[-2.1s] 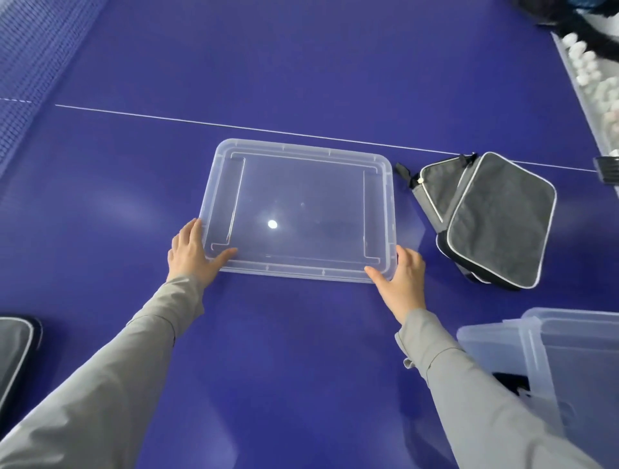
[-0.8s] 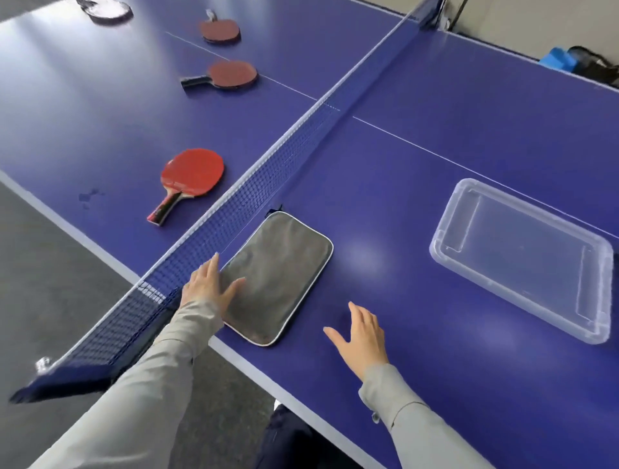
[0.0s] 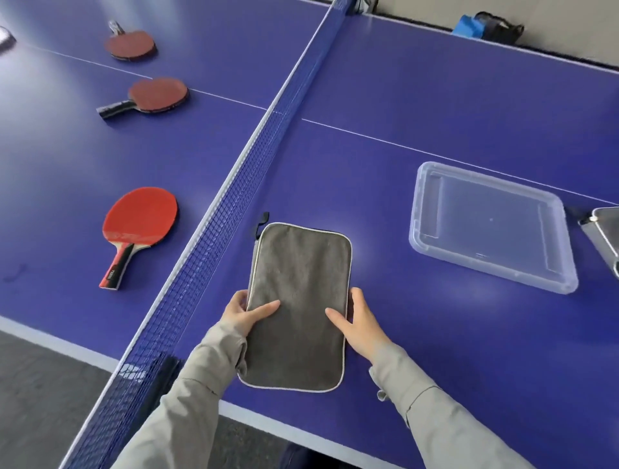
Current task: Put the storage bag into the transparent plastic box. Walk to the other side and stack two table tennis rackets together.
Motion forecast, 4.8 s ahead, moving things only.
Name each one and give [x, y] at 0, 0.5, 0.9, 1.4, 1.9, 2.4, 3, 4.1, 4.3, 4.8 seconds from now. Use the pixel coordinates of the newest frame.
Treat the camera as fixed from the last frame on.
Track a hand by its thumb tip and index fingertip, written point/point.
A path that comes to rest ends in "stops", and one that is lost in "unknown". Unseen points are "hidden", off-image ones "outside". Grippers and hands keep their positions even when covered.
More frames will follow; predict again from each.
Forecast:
gray zippered racket bag: [298, 307] [439, 312] outside outside outside outside outside outside outside hidden
left hand: [280, 305]/[265, 298] [459, 348]/[437, 334] outside outside outside outside outside outside outside outside
right hand: [326, 308]/[337, 297] [565, 397]/[549, 369] outside outside outside outside outside outside outside outside

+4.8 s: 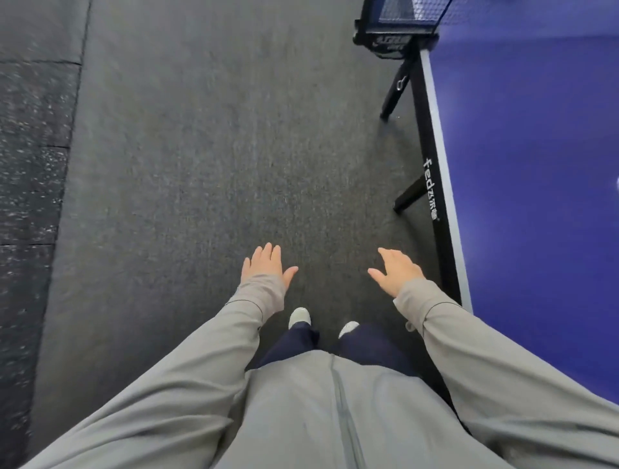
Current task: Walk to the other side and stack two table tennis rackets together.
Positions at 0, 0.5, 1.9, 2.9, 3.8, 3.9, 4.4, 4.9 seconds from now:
left hand: [294, 265]/[274, 244] [254, 180]/[234, 172] outside outside outside outside outside outside
right hand: [370, 268]/[381, 249] [338, 180]/[343, 170] outside outside outside outside outside outside

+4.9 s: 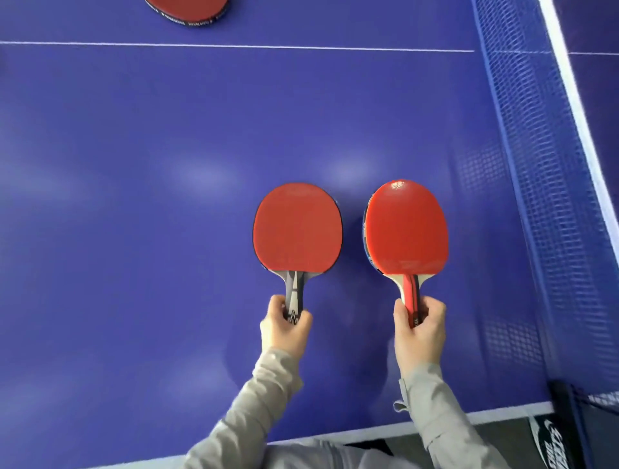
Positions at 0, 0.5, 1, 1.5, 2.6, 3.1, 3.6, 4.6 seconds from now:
bright red racket with red-black handle: [407, 238] [335, 248] [320, 243] [321, 250] [317, 243] [322, 269] [453, 419] outside
dark red racket with gray-black handle: [298, 237] [285, 245] [277, 246] [277, 247] [273, 240] [278, 258] [413, 394] outside
left hand: [303, 314]/[293, 316] [317, 340]/[317, 310] [312, 348]/[319, 313] [329, 346]/[327, 318] [322, 321]/[314, 313] [312, 357]/[306, 349] outside outside
right hand: [399, 302]/[412, 304] [333, 306]/[348, 308] [309, 309]/[328, 302] [318, 313]/[328, 303] [346, 325]/[356, 303] [372, 398]/[393, 364] outside outside

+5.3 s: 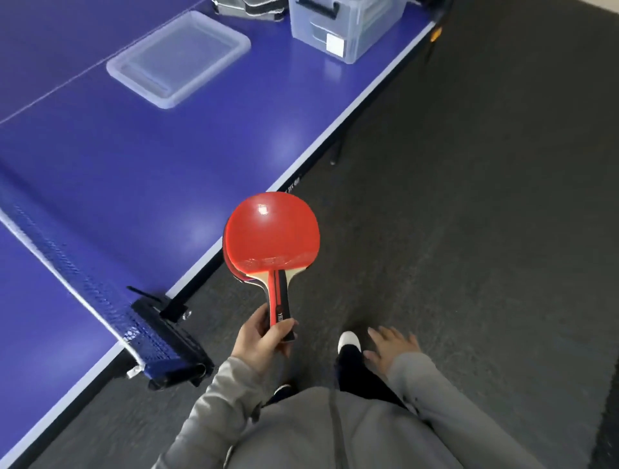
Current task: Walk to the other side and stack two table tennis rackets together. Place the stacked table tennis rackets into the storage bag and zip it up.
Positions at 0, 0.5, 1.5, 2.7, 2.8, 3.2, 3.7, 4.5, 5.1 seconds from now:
bright red racket with red-black handle: [273, 243] [229, 200] [127, 205] [128, 210] [121, 207] stops
dark red racket with gray-black handle: [227, 250] [190, 221] [99, 230] [102, 234] [125, 239] stops
left hand: [295, 322]/[290, 322] [275, 241]/[272, 255] [164, 228]/[161, 225] [163, 231]/[144, 241] [162, 224]/[127, 226] [209, 160]/[177, 143] [321, 79]/[294, 60] outside outside
right hand: [366, 348]/[370, 324] [359, 247]/[357, 232] [223, 175]/[213, 153] [232, 181]/[218, 158] [233, 177]/[220, 156] [252, 131]/[250, 111] [360, 59]/[359, 36] outside outside

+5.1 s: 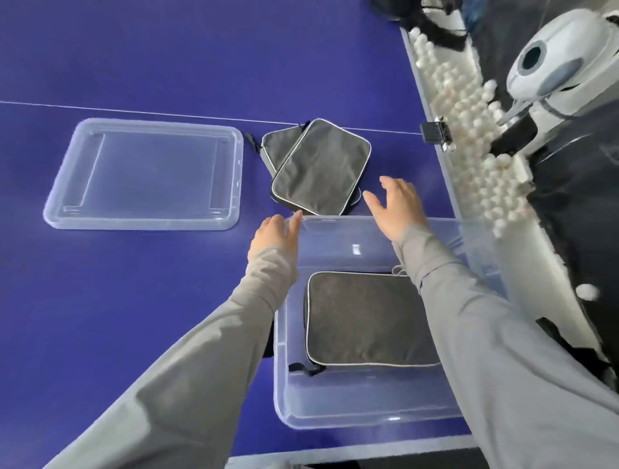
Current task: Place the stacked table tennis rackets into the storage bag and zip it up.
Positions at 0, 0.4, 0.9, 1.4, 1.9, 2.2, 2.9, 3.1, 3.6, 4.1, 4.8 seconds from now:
gray zippered racket bag: [321, 168] [323, 172] [319, 153] [300, 107] [5, 293] outside outside outside outside outside outside
left hand: [296, 213]/[284, 238] [295, 216]/[285, 238] [294, 215]/[287, 235] [186, 190]/[213, 194] outside outside outside outside outside outside outside
right hand: [367, 193]/[381, 180] [348, 168]/[366, 180] [341, 139]/[358, 139] [342, 81]/[357, 77] [49, 248]/[73, 212] outside outside outside outside outside outside

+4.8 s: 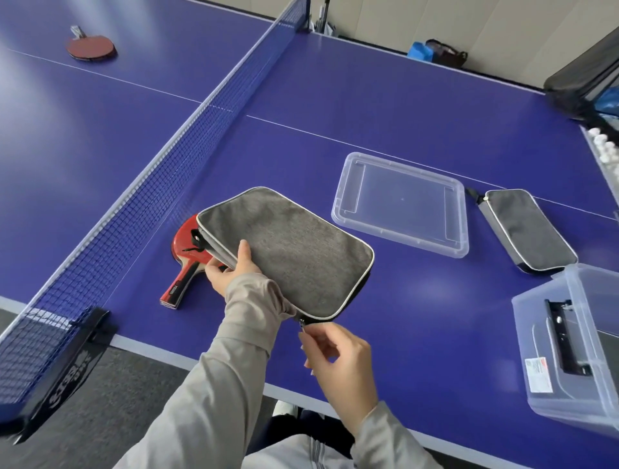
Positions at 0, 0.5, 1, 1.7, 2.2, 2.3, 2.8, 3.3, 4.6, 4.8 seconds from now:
gray zippered racket bag: [287, 251] [349, 286] [375, 298] [346, 306] [337, 303] stops
bright red racket with red-black handle: [191, 248] [191, 248] [191, 248] [191, 248] [191, 248] [191, 248] [191, 248] [207, 246] [377, 297] [378, 295]
dark red racket with gray-black handle: [189, 278] [189, 278] [189, 278] [189, 278] [189, 278] [189, 278] [189, 278] [176, 244] hidden hidden
left hand: [242, 241]/[227, 250] [306, 258]/[301, 259] [381, 290]/[381, 271] [277, 305]/[273, 284] [269, 295]/[257, 271] [268, 296]/[249, 271] [198, 294]/[171, 283] [191, 284]/[179, 290] [378, 343]/[365, 346] [381, 342]/[365, 345]
right hand: [302, 334]/[300, 339] [401, 279]/[379, 274] [369, 328]/[373, 294] [404, 343]/[410, 325] [397, 347]/[419, 336] [398, 346]/[422, 329] [399, 350]/[422, 328] [398, 354]/[421, 329] [397, 358]/[410, 326] [398, 358]/[410, 326]

